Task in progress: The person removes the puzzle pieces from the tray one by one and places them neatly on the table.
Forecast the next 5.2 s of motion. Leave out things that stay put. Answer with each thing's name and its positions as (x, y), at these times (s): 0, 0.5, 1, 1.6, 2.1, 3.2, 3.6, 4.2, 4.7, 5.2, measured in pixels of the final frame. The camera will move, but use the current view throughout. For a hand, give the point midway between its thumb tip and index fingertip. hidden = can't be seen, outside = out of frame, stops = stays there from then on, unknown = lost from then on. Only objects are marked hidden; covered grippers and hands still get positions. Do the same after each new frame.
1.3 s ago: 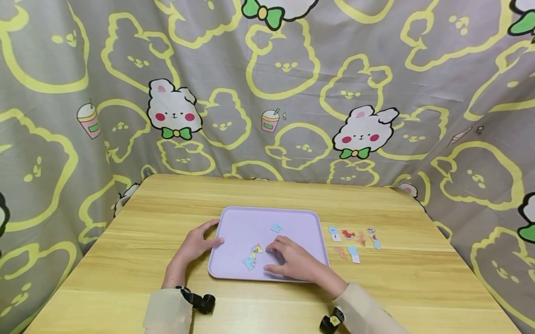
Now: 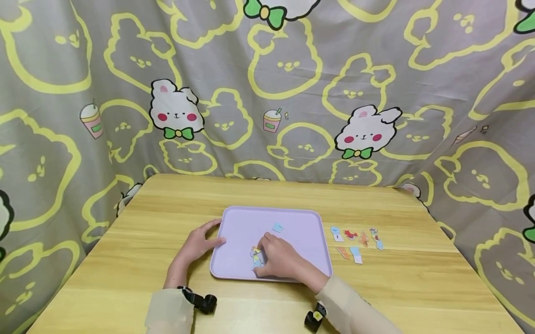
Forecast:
blue and yellow puzzle piece: (258, 257) (252, 259) (254, 258) (263, 257) (273, 255) (307, 252) (322, 253) (343, 256) (356, 257) (368, 260)
right hand: (256, 263) (252, 265) (254, 264) (263, 262) (273, 261) (308, 258) (324, 258) (345, 258) (358, 261) (369, 263)

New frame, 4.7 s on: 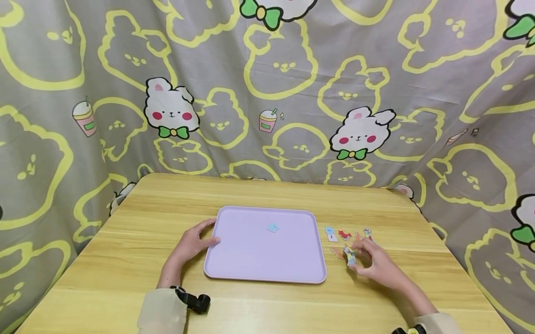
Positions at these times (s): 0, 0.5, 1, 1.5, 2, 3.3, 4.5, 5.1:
blue and yellow puzzle piece: (350, 257) (361, 259) stops
right hand: (352, 260) (363, 263) (365, 265) (365, 264) (358, 256) (292, 236) (272, 228) (274, 235)

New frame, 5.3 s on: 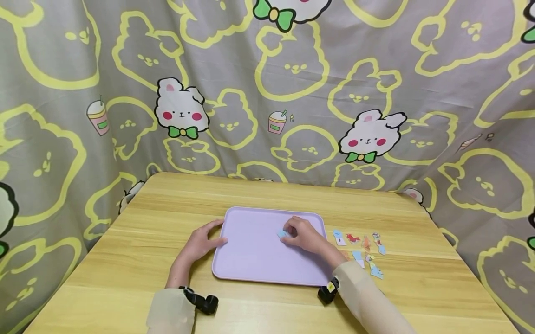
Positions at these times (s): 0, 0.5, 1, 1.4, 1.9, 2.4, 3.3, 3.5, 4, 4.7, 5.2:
small light blue puzzle piece: (282, 234) (279, 236) (280, 236) (284, 236) (292, 237) (301, 238) (323, 242) (327, 243) (341, 246) (357, 252) (370, 256)
right hand: (283, 238) (280, 239) (281, 239) (286, 240) (293, 241) (302, 243) (325, 246) (329, 247) (342, 251) (360, 256) (373, 261)

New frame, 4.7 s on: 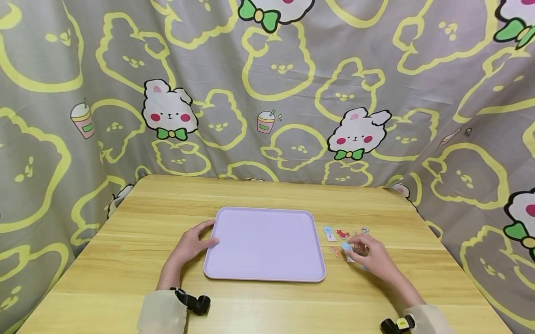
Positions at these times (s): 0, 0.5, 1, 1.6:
small light blue puzzle piece: (347, 247) (359, 250) (369, 253) hidden
right hand: (349, 251) (362, 255) (373, 258) unknown

